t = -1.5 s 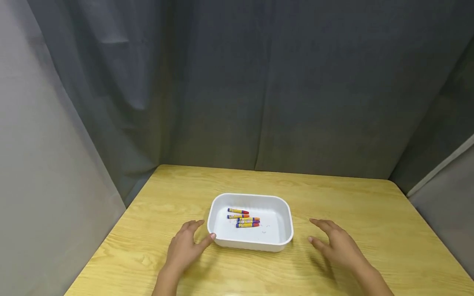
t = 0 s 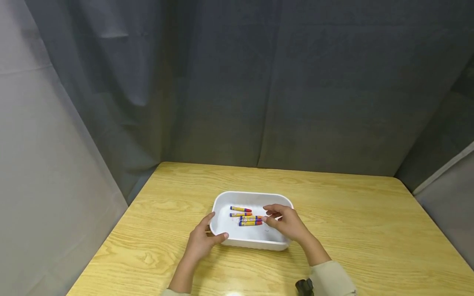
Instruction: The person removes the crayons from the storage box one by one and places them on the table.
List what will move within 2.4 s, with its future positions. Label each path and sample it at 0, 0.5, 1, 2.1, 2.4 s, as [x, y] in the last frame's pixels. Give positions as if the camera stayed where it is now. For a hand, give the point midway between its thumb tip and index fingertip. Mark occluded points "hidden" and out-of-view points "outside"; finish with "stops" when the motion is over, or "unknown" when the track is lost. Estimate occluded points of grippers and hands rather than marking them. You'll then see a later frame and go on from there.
right hand: [269, 212] [259, 215] [260, 222] stops

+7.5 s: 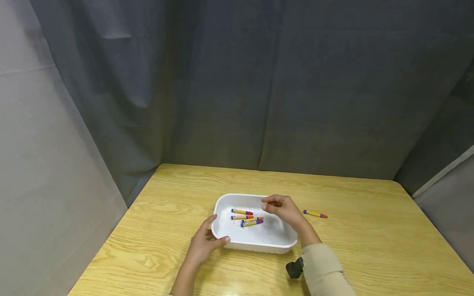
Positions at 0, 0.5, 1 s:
right hand: [269, 203] [263, 214] [262, 219]

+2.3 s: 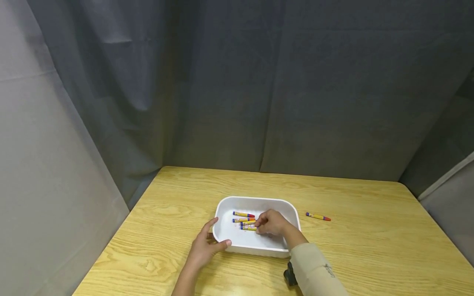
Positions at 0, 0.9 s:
purple crayon with yellow wrapper: [252, 229] [260, 218]
right hand: [263, 227] [275, 217]

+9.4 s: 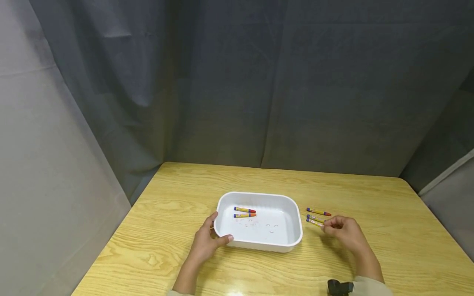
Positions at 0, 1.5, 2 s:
right hand: [326, 225] [328, 224] [316, 206]

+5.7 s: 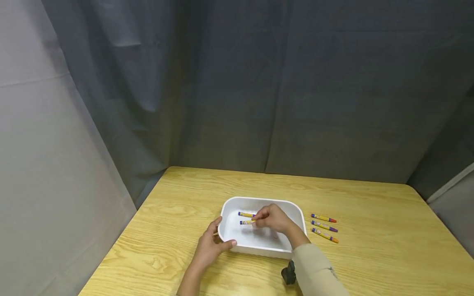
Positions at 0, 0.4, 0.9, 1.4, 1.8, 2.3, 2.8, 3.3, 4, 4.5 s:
red-orange crayon with yellow wrapper: [252, 222] [257, 221] [269, 223] [289, 226] [306, 227] [328, 237] [331, 245] [328, 241] [324, 246] [324, 246]
right hand: [260, 222] [264, 221] [275, 222] [294, 225] [310, 227] [332, 235] [334, 243] [332, 239] [330, 242] [331, 234]

